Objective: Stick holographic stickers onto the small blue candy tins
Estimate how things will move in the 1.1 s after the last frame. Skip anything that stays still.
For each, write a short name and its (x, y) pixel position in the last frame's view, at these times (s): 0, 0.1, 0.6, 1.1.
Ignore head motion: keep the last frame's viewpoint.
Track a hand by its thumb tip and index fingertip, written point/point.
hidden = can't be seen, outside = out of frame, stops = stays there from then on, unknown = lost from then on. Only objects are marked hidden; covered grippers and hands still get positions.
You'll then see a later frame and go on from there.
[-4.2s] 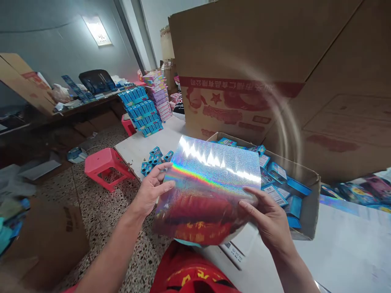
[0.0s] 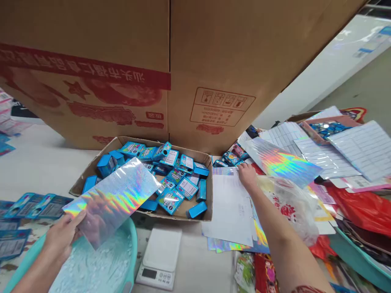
right hand: (238, 169)/(236, 167) (239, 169)/(236, 166) (242, 173)/(244, 168) (240, 172)/(237, 171)

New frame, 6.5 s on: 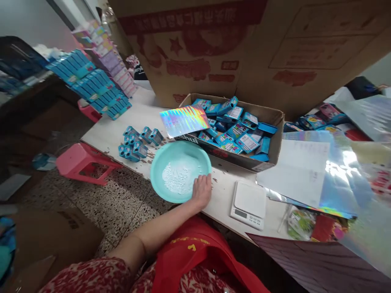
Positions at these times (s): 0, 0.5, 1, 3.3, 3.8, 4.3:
teal plastic basin: (181, 171) (208, 184) (225, 193) stops
holographic sheet of rectangular stickers: hidden hidden (175, 166) (159, 175) stops
bunch of small blue candy tins: (139, 143) (139, 143) (139, 143) (151, 154) (152, 153) (154, 154)
left hand: (209, 186)/(211, 176) (235, 207)/(232, 187) (118, 191)/(129, 186) (130, 143)/(134, 143) (113, 140)/(119, 139) (134, 125)/(146, 127)

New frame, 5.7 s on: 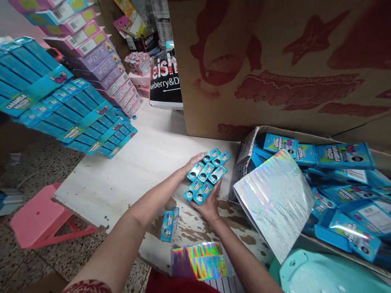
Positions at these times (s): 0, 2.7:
holographic sheet of rectangular stickers: (205, 267) (309, 227)
bunch of small blue candy tins: (206, 176) (202, 220)
left hand: (205, 156)/(210, 155) outside/(202, 250)
right hand: (189, 199)/(219, 180) (354, 171)/(345, 149)

